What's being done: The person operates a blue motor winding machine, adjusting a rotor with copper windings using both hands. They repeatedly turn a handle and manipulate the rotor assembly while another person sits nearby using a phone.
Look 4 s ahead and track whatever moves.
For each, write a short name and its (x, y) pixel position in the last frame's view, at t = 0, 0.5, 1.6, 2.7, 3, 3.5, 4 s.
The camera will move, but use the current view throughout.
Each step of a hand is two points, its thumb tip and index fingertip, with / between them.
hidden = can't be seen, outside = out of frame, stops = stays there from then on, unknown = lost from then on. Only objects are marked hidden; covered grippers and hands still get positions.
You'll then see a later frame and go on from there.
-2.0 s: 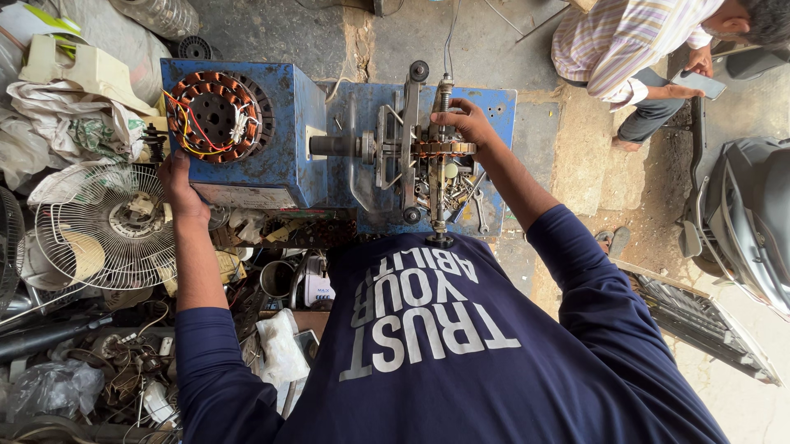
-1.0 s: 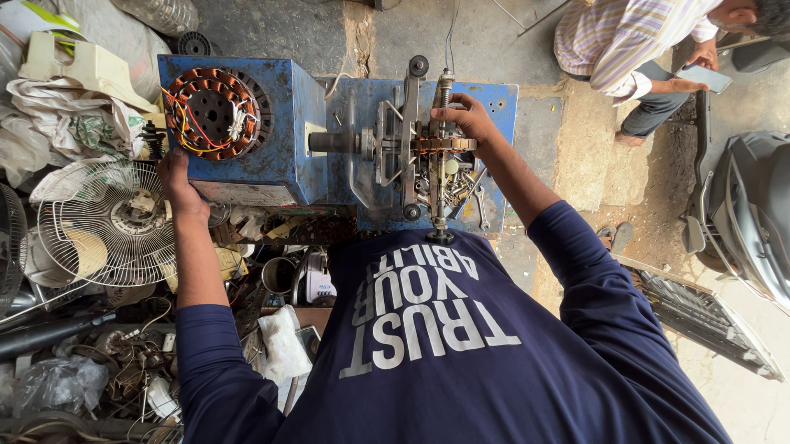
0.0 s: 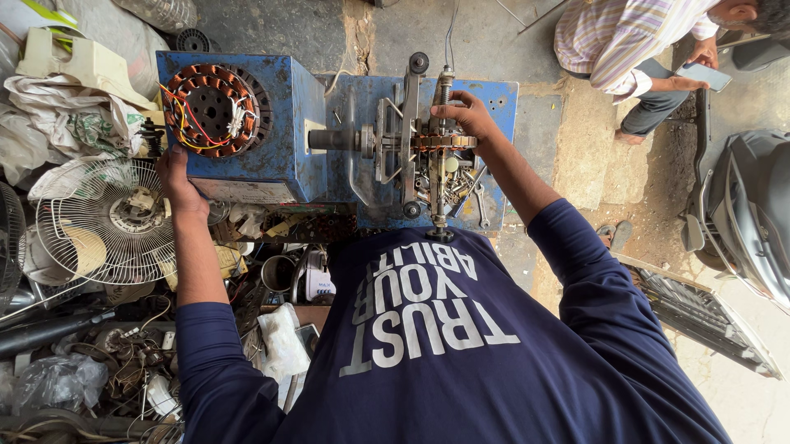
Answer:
left hand: (179, 150)/(172, 145) (180, 149)/(176, 142) (177, 141)/(180, 135) (175, 117)/(184, 113) (174, 119)/(183, 112) (176, 119)/(182, 108) (173, 135)/(170, 120)

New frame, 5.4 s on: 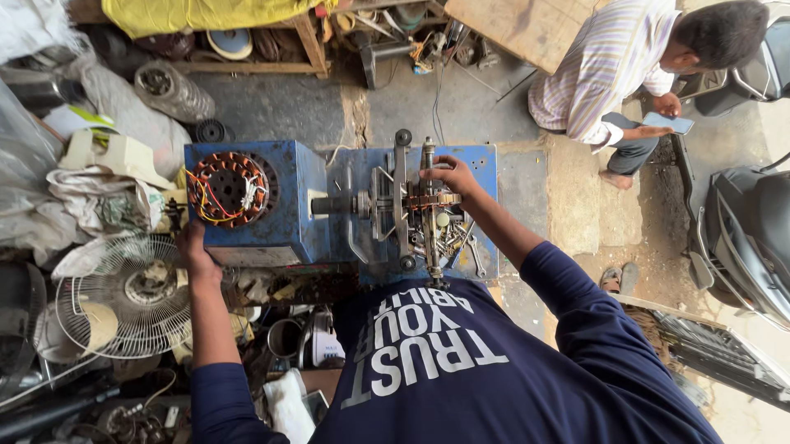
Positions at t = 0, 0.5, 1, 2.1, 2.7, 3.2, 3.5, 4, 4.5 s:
right hand: (426, 176)/(431, 163) (426, 177)/(432, 164) (428, 176)/(433, 163) (427, 171)/(433, 159) (428, 174)/(433, 163) (427, 174)/(432, 163) (426, 173)/(432, 161) (428, 170)/(433, 158) (443, 164)/(449, 158)

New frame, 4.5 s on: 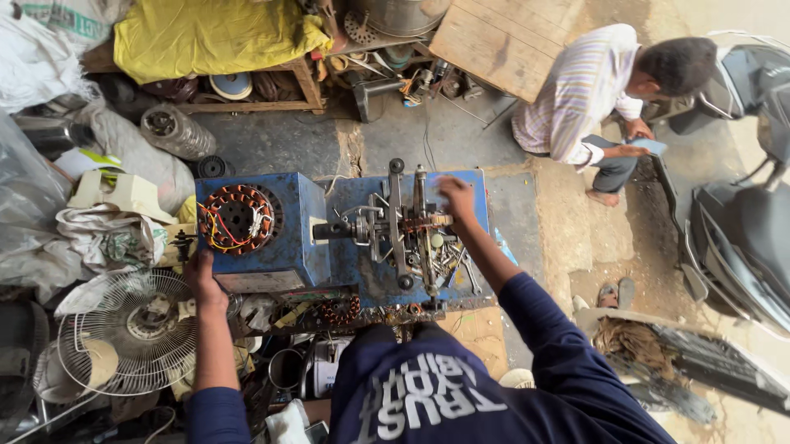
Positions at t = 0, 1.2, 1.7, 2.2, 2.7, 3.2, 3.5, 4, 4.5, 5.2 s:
copper-wound rotor on a shaft: (427, 222) (454, 231) stops
left hand: (208, 252)/(211, 242) (425, 191)/(428, 194) (423, 233)/(417, 234) (428, 248)/(429, 241) (429, 262)/(438, 253) (427, 246)/(422, 256) (436, 248)/(431, 247) (396, 272)/(394, 270) (408, 288)/(397, 282) (420, 228)/(423, 231)
right hand: (437, 187)/(442, 181) (460, 240)/(477, 217) (450, 239)/(462, 220) (458, 237)/(464, 223) (446, 252)/(437, 238) (450, 259)/(448, 245) (452, 250)/(450, 245) (447, 248)/(448, 247) stops

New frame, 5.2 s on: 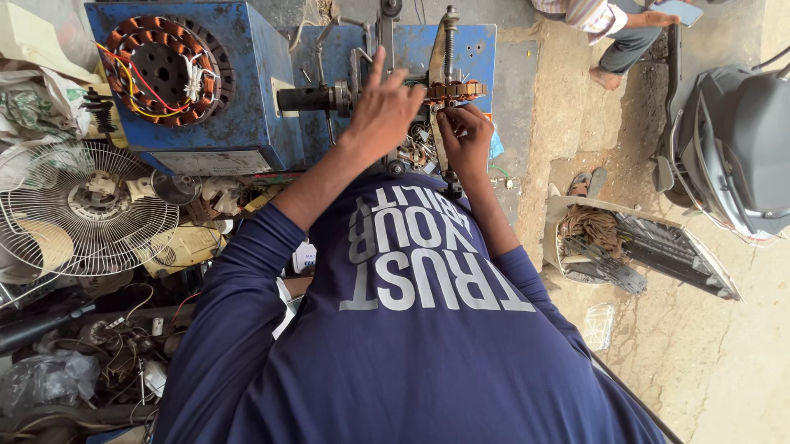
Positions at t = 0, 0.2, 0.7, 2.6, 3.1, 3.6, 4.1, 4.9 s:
copper-wound rotor on a shaft: (453, 91) (451, 88) (451, 90) (421, 95) (418, 95) (416, 107) (429, 96) (428, 91)
left hand: (410, 86)/(413, 91) (412, 73)/(410, 77) (431, 49)/(417, 48) (411, 18)/(413, 22) unknown
right hand: (438, 114)/(440, 111) (435, 116)/(438, 105) (429, 135)/(438, 103) (432, 94)/(420, 90) (427, 96)/(414, 90) (429, 85)/(417, 84) (462, 38)/(449, 51) (445, 45)/(436, 62)

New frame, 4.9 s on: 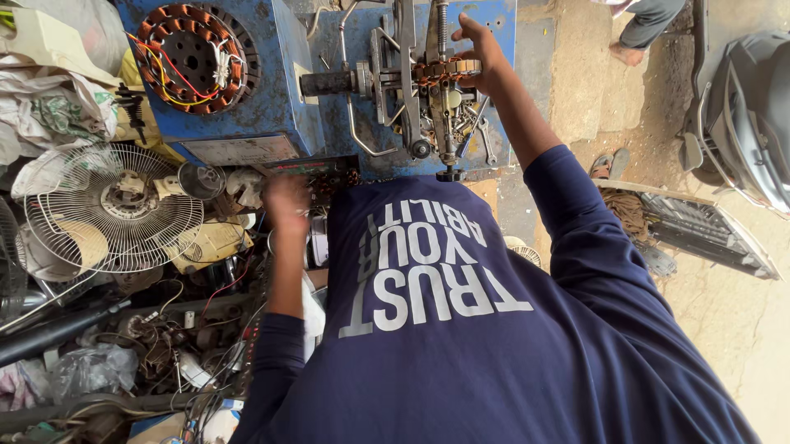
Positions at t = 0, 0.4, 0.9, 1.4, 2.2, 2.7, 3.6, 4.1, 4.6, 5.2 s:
left hand: (281, 170)/(294, 174) (327, 166)/(340, 164) (341, 164)/(347, 172) (180, 170)/(180, 161) (161, 114)/(153, 105) (154, 108)/(147, 100) (152, 106)/(151, 98) (154, 112)/(153, 102) (156, 108)/(164, 102) (159, 109)/(164, 99)
right hand: (465, 21)/(455, 40) (461, 27)/(451, 31) (444, 31)/(444, 35) (446, 30)/(444, 30) stops

